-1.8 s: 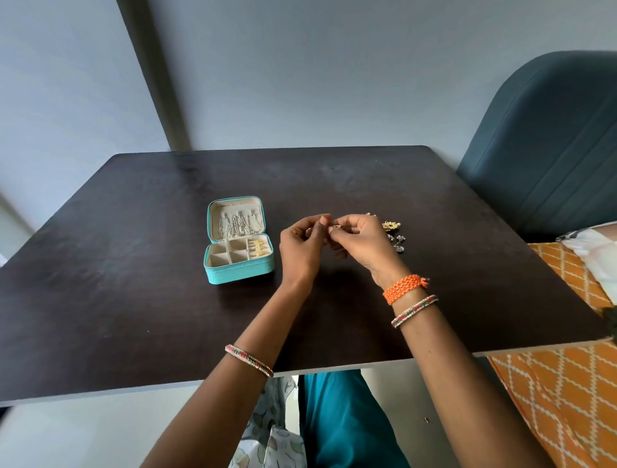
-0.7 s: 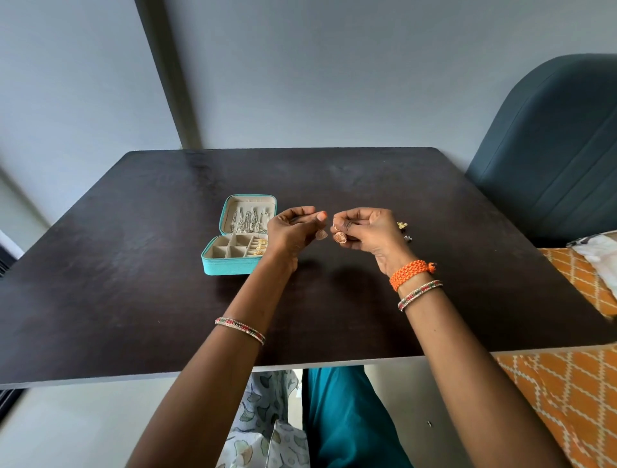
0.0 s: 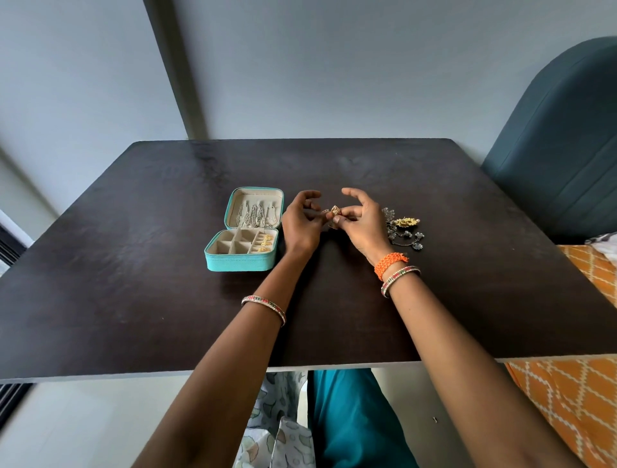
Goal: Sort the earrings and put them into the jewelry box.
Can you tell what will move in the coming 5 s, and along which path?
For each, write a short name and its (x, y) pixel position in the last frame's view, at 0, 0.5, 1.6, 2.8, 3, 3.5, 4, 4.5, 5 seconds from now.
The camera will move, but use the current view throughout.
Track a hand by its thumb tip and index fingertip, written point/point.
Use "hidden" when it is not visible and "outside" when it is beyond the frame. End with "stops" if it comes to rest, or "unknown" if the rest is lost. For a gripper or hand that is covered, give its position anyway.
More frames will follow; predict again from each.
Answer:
orange and gold earring: (326, 220) hidden (316, 211) stops
green and gold earring: (401, 223) (401, 223) (401, 223) (365, 209) (340, 226) (317, 253) (314, 252) (312, 248) (309, 244)
green and gold earring: (412, 222) (412, 222) (414, 211) (376, 211) (353, 228) (331, 254) (328, 251) (324, 249) (319, 248)
left hand: (330, 216)/(321, 199) (321, 200)/(317, 200) (409, 210)/(408, 206) (359, 204)/(362, 207) (337, 220)/(339, 224) (317, 243)/(316, 251) (314, 240)/(311, 246) (345, 211)/(343, 213) (388, 202)/(365, 208)
right hand: (334, 219)/(342, 192) (329, 212)/(334, 199) (415, 204)/(411, 204) (379, 204)/(375, 204) (356, 222)/(353, 222) (330, 241)/(328, 247) (324, 247)/(333, 248) (395, 206)/(389, 207) (383, 210)/(384, 213)

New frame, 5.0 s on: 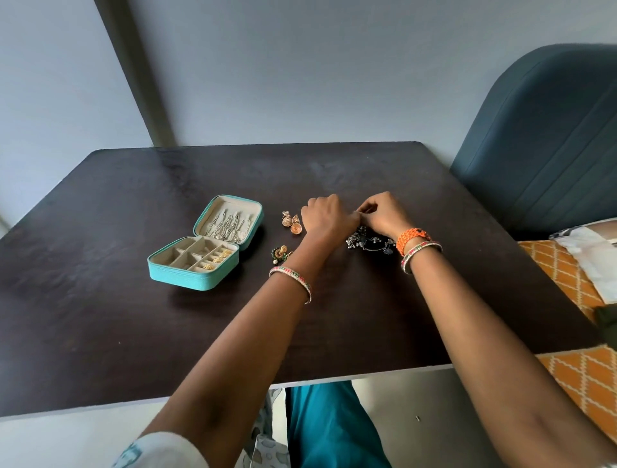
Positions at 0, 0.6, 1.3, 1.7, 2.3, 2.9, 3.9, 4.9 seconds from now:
silver fan-shaped earring: hidden (353, 214) (318, 231) (300, 261) (265, 310) (266, 311) hidden hidden
silver fan-shaped earring: hidden (372, 216) (330, 231) (317, 261) (295, 309) (299, 287) (293, 287) (293, 287)
silver chain dangle earring: (384, 249) (384, 249) (384, 249) (384, 249) (384, 249) (384, 249) (378, 250) (342, 243)
left hand: (358, 208)/(336, 214) (351, 209)/(343, 216) (313, 219)/(314, 224) (295, 244)/(298, 250) (269, 294)/(269, 291) (267, 294)/(264, 291) (316, 244)/(328, 243) (348, 227)/(359, 233)
right hand: (354, 216)/(356, 218) (370, 215)/(362, 211) (329, 222)/(329, 219) (300, 252)/(301, 245) (283, 303)/(275, 291) (296, 292)/(274, 271) (387, 244)/(379, 241) (356, 220)/(356, 226)

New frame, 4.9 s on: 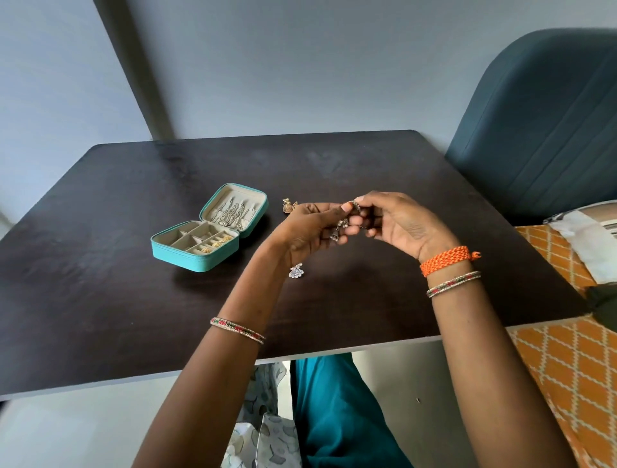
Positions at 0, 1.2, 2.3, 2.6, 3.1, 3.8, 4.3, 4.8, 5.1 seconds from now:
silver chain dangle earring: (341, 224) hidden (319, 185) (318, 187) (319, 173) (324, 198) stops
silver chain dangle earring: (359, 233) (359, 233) (341, 189) (331, 193) (328, 170) (334, 200) stops
silver round-stud jhumka earring: (349, 211) (349, 211) (349, 211) (349, 211) (349, 211) (349, 211) (349, 211) (346, 204) (345, 190)
left hand: (347, 209)/(358, 214) (324, 209)/(332, 222) (323, 174)/(328, 182) (318, 173)/(319, 179) (326, 164)/(323, 168) (316, 189)/(305, 186) (339, 207)/(341, 203) (341, 189)/(337, 193) (338, 172)/(337, 181)
right hand: (355, 202)/(355, 207) (397, 222)/(389, 223) (352, 182)/(359, 170) (335, 179)/(343, 169) (335, 171)/(334, 157) (344, 186)/(339, 175) (367, 209)/(361, 203) stops

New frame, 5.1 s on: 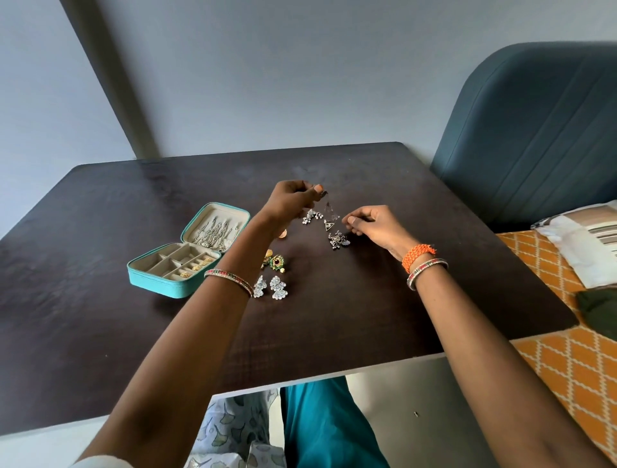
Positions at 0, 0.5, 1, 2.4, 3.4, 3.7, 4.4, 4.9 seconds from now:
silver round-stud jhumka earring: (329, 206) (318, 219) (316, 217) (333, 298) stops
silver round-stud jhumka earring: (338, 240) (339, 240) (347, 213) (345, 304) stops
silver triangle earring: (329, 225) (328, 226) (327, 227) hidden (344, 233) (328, 255) (320, 266) (318, 268)
silver triangle earring: hidden hidden (352, 255) (352, 255) (351, 240) (334, 255) (331, 260) (330, 253)
left hand: (321, 189)/(320, 198) (315, 205)/(313, 214) (313, 194)/(313, 201) (319, 230)/(318, 235) (349, 221)/(340, 222) (336, 242)/(326, 244) (324, 252)/(314, 255) (295, 227)/(300, 231)
right hand: (351, 220)/(344, 222) (344, 238)/(344, 240) (348, 189)/(349, 192) (357, 246)/(361, 248) (349, 227)/(350, 232) (334, 244)/(331, 250) (327, 242)/(331, 251) (334, 238)/(328, 245)

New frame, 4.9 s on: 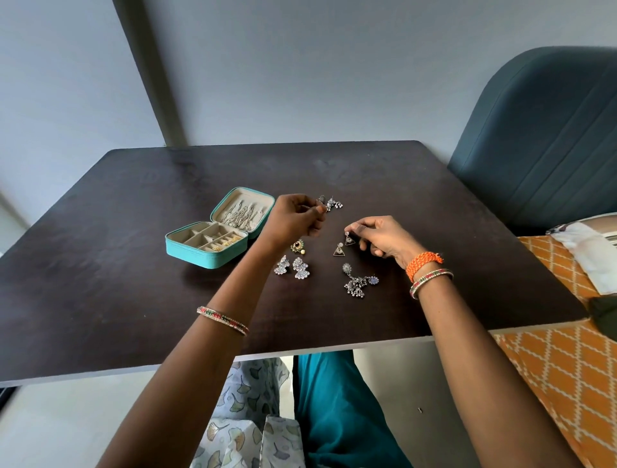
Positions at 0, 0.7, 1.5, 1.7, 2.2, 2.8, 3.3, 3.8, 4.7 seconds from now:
green and gold earring: (287, 239) (287, 239) (287, 227) (287, 223) (297, 177) (285, 203) (287, 205) (286, 189) (264, 214)
green and gold earring: (298, 247) (298, 247) (297, 230) (296, 226) (308, 185) (298, 204) (303, 213) (296, 189) (270, 214)
left hand: (318, 211)/(323, 214) (263, 231)/(272, 226) (285, 232)/(278, 233) (287, 222)/(282, 227) (300, 179)/(295, 181) (287, 201)/(281, 202) (289, 203)/(284, 205) (282, 186)/(282, 189) (187, 205)/(194, 208)
right hand: (354, 225)/(347, 231) (350, 219)/(340, 218) (299, 239)/(302, 238) (295, 230)/(294, 229) (310, 177)/(308, 179) (302, 206)/(302, 201) (304, 206)/(302, 200) (299, 185)/(295, 176) (269, 204)/(265, 201)

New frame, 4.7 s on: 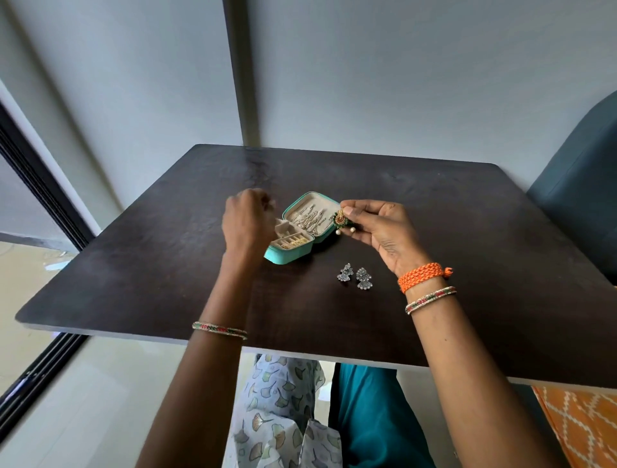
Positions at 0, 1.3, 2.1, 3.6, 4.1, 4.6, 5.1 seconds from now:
green and gold earring: (338, 221) (290, 230) (291, 262) (287, 270) hidden hidden hidden
green and gold earring: (345, 221) (296, 225) (296, 247) (294, 271) (295, 259) stops
left hand: (268, 203)/(272, 206) (285, 228)/(283, 232) (291, 256)/(286, 257) (286, 260)/(279, 244) (332, 197)/(334, 208) (350, 207)/(343, 204) (351, 209)/(350, 220)
right hand: (345, 212)/(342, 208) (302, 229)/(299, 216) (299, 247)/(298, 240) (295, 263)/(300, 257) (384, 219)/(380, 220) (366, 224)/(369, 222) (376, 217)/(380, 213)

